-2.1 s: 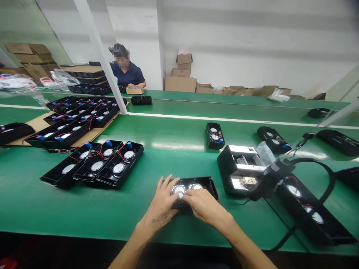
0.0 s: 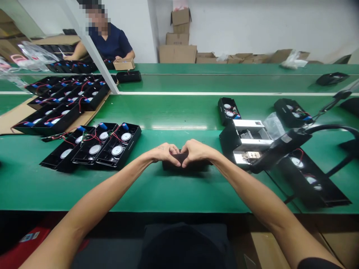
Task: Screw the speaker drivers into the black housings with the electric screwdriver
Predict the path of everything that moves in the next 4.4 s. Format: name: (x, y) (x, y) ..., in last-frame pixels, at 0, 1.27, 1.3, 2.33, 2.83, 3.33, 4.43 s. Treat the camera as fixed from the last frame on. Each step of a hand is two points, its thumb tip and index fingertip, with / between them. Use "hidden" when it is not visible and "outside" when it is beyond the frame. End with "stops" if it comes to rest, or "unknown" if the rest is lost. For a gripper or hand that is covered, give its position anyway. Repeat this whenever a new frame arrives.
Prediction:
black housing with two speaker drivers: (186, 159) (191, 170) (191, 170) (196, 170) (195, 169) (195, 169) (199, 169)
black electric screwdriver: (279, 150) (281, 147) (281, 146) (318, 157) (269, 161) (253, 167) (302, 163)
left hand: (180, 167)/(176, 161) (179, 180)/(180, 180) (178, 180)/(180, 180) (183, 179)/(185, 179) (184, 179)/(186, 179) (183, 180)/(186, 180) (188, 181)/(188, 179)
right hand: (182, 168)/(185, 162) (265, 148)/(283, 144) (264, 147)/(278, 145) (274, 151)/(281, 147) (233, 160)/(240, 155) (219, 164)/(225, 165) (257, 158)/(264, 154)

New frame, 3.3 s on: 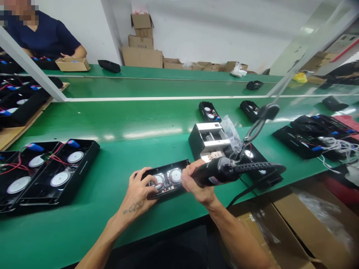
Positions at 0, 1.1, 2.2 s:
black electric screwdriver: (212, 173) (243, 167) (169, 183)
left hand: (155, 195)/(157, 194) (160, 195)/(160, 194) (161, 190)/(164, 183)
right hand: (182, 176)/(189, 174) (211, 166)/(216, 161) (140, 192)/(146, 190)

